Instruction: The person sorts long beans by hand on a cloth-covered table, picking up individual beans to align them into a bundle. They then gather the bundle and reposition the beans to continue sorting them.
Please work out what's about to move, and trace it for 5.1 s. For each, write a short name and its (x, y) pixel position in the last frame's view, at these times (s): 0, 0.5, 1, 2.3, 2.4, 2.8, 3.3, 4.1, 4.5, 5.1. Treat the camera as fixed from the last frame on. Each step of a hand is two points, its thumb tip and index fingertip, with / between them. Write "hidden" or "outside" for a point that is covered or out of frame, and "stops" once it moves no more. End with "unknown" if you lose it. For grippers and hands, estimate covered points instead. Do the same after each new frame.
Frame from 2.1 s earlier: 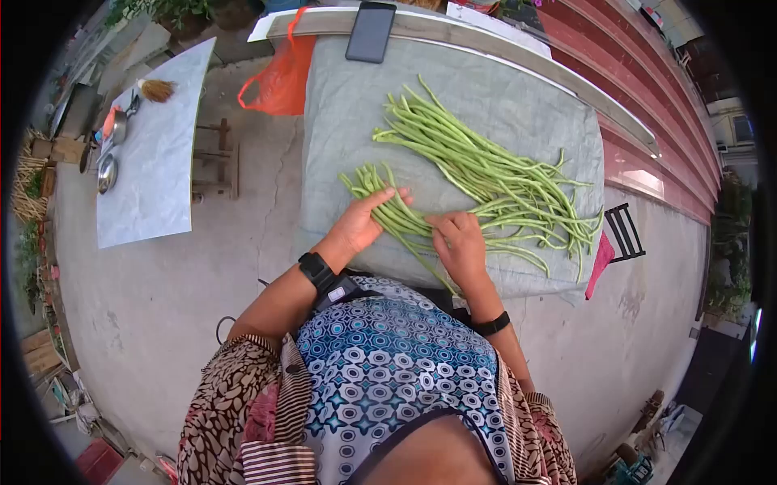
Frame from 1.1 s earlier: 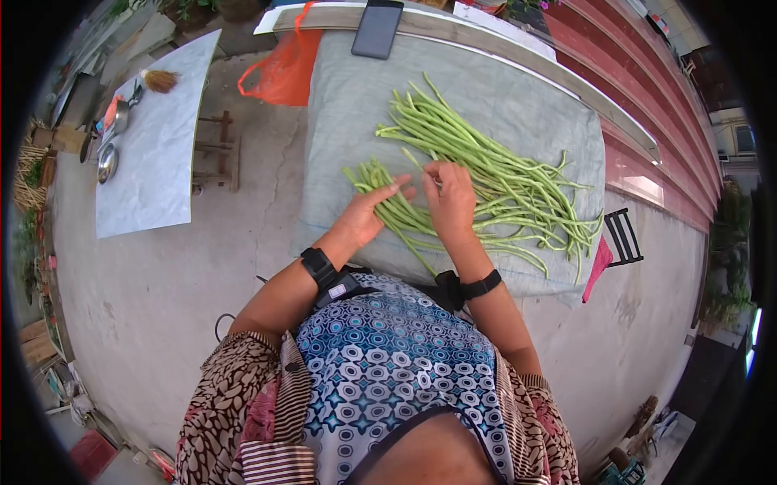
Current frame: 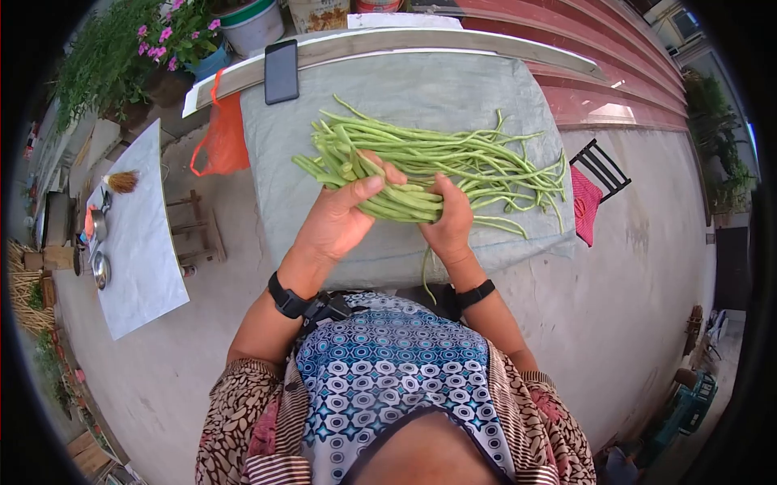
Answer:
bundle of long green beans: (395, 200) (425, 187) (426, 189) (430, 199) (430, 199) (425, 196) (396, 192) (378, 195) (389, 198) (414, 210)
left hand: (376, 181)/(381, 165) (337, 154)/(340, 150) (338, 164)/(339, 161) (369, 211)/(366, 176) (373, 220)/(375, 178) (374, 217)/(376, 177) (372, 195)/(362, 166) (330, 168)/(343, 155) (297, 181)/(307, 182) (318, 178)/(327, 171)
right hand: (420, 206)/(435, 173) (522, 192)/(520, 180) (526, 195)/(526, 178) (504, 221)/(494, 227) (518, 213)/(503, 215) (513, 181)/(508, 204) (415, 177)/(419, 165) (414, 209)/(414, 201) (475, 179)/(473, 171) (485, 174)/(483, 151)

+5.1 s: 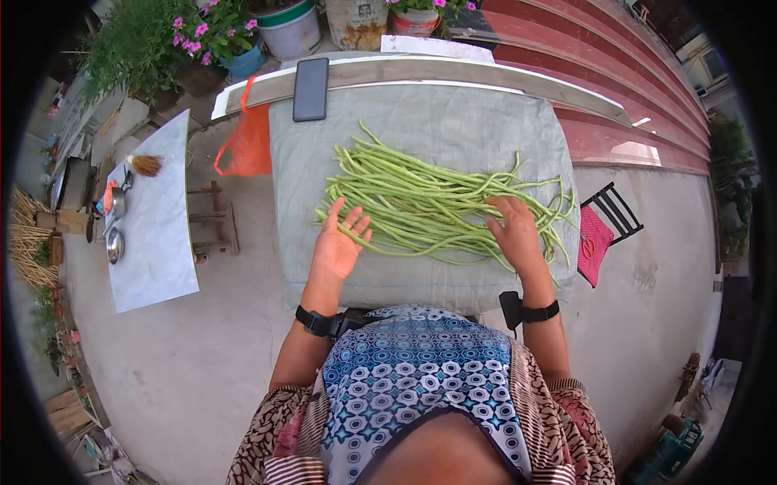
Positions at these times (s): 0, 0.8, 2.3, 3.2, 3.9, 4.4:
bundle of long green beans: (419, 249) (390, 251) (385, 237) (375, 243) (369, 243) (368, 243)
left hand: (334, 207)/(343, 200) (346, 212)/(362, 203) (340, 196)/(353, 196) (333, 206)/(345, 204) (336, 204)/(352, 195) (337, 206)/(349, 203)
right hand: (490, 222)/(492, 200) (424, 253)/(420, 242) (422, 240)/(424, 230) (387, 201)/(390, 191) (377, 214)/(382, 206) (384, 206)/(386, 200)

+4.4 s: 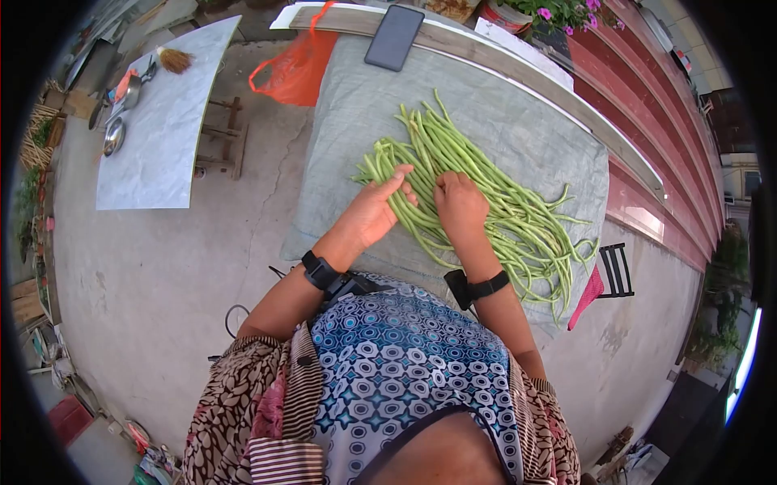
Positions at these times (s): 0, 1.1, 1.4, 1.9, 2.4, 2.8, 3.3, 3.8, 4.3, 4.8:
bundle of long green beans: (420, 226) (440, 219) (439, 218) (430, 210) (439, 213) (450, 220) (450, 223) (446, 227) (443, 224) (444, 219)
left hand: (396, 172)/(408, 173) (387, 160)/(397, 164) (399, 160)/(407, 160) (405, 157)/(415, 158) (407, 161)/(418, 167) (404, 159)/(417, 167) (403, 161)/(408, 168) (406, 172)/(406, 168) (410, 176)/(416, 165) (417, 172)/(422, 171)
right hand: (438, 189)/(442, 184) (534, 237)/(538, 233) (463, 195)/(473, 182) (461, 198)/(470, 193) (470, 211)/(477, 215) (548, 236)/(552, 242) (549, 231)/(554, 225) (507, 205)/(511, 201) (465, 221)/(470, 220) (469, 185)/(475, 179)

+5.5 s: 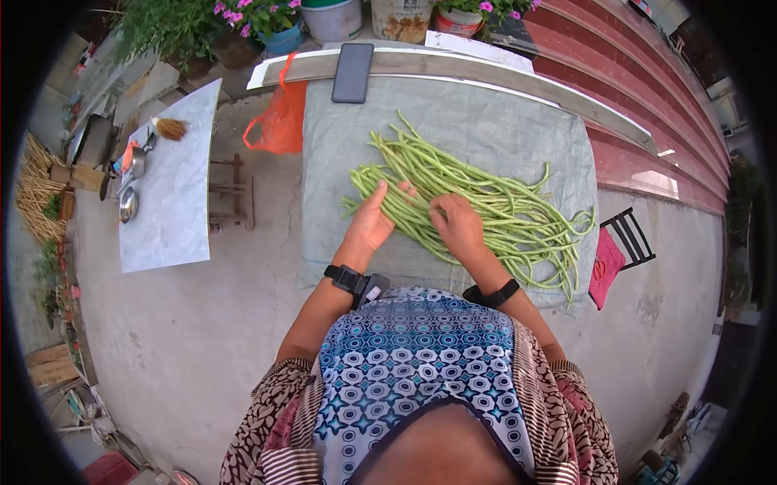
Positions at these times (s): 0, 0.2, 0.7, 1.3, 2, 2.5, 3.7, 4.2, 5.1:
bundle of long green beans: (419, 223) (415, 220) (415, 218) (411, 218) (415, 218) (414, 221) (427, 216) (445, 210) (488, 175)
left hand: (388, 183)/(397, 184) (389, 184)/(394, 184) (393, 180)/(400, 180) (392, 183)/(397, 178) (395, 186)/(398, 180) (394, 183)/(399, 178) (395, 184)/(397, 181) (429, 194)/(432, 184) (491, 147)/(496, 142)
right hand: (434, 213)/(436, 206) (432, 208)/(435, 199) (434, 191)/(440, 179) (431, 204)/(431, 193) (424, 167)/(426, 154) (430, 205)/(428, 192) (453, 218)/(455, 201) (442, 238)/(466, 189) (497, 236)/(516, 175)

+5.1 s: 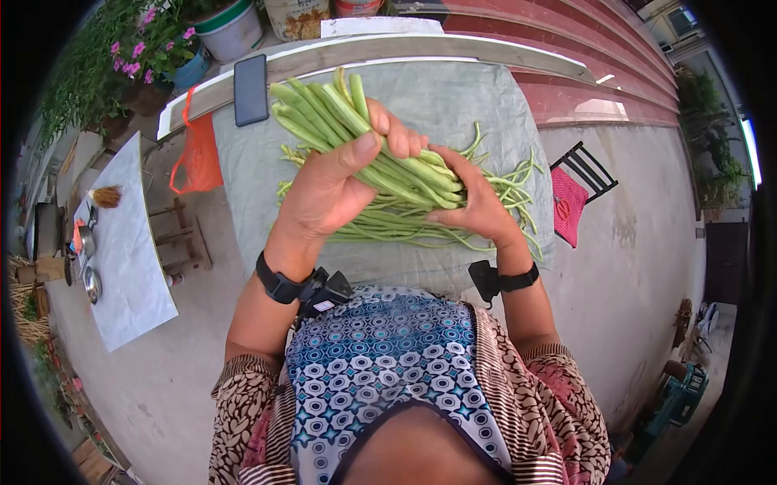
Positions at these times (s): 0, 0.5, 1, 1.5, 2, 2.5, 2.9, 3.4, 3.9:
bundle of long green beans: (388, 164) (390, 117) (419, 140) (413, 169) (410, 171) (413, 180) (399, 186) (387, 176) (384, 188)
left hand: (366, 139)/(378, 128) (306, 64)/(327, 59) (305, 110)/(312, 110) (312, 144)/(318, 144) (316, 138)/(326, 137) (332, 136)/(337, 135) (326, 154)/(324, 156) (307, 146)/(271, 128) (368, 159)/(350, 157)
right hand: (431, 218)/(433, 148) (490, 180)/(510, 139) (538, 166)/(531, 126) (515, 202)/(518, 179) (446, 228)/(436, 220) (504, 167)/(479, 156) (486, 180)/(467, 185) (421, 166)/(430, 150) (390, 168)/(404, 172)

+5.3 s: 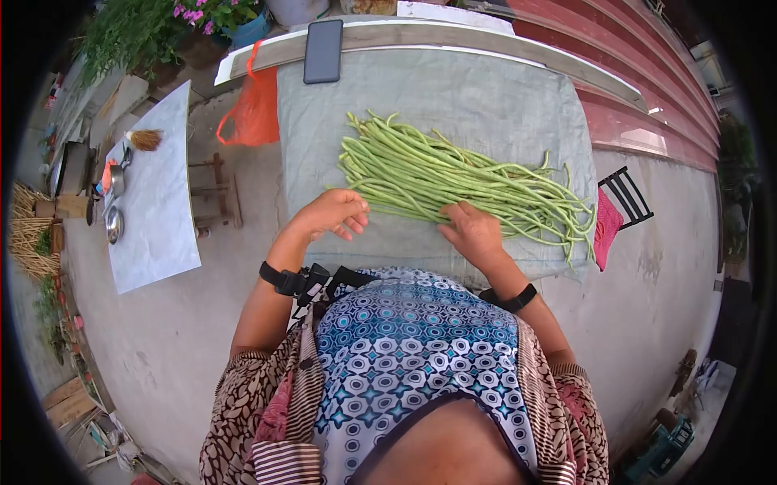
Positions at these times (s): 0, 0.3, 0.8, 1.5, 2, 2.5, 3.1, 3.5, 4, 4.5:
bundle of long green beans: hidden hidden (406, 253) (393, 247) (392, 241) (395, 245) (374, 247) (371, 247) (373, 246) (363, 246)
left hand: (366, 203)/(367, 211) (368, 198)/(380, 209) (348, 204)/(354, 211) (350, 207)/(360, 209) (342, 209)/(355, 206) (329, 210)/(338, 213) (335, 208)/(341, 204) (338, 205)/(346, 200) stops
right hand: (446, 228)/(447, 214) (438, 230)/(440, 222) (450, 263)/(450, 256) (418, 216)/(423, 211) (421, 235)/(422, 230) (429, 217)/(429, 206) (396, 207)/(394, 195) (386, 203)/(388, 202) (397, 205)/(401, 194) (385, 232)/(385, 223)

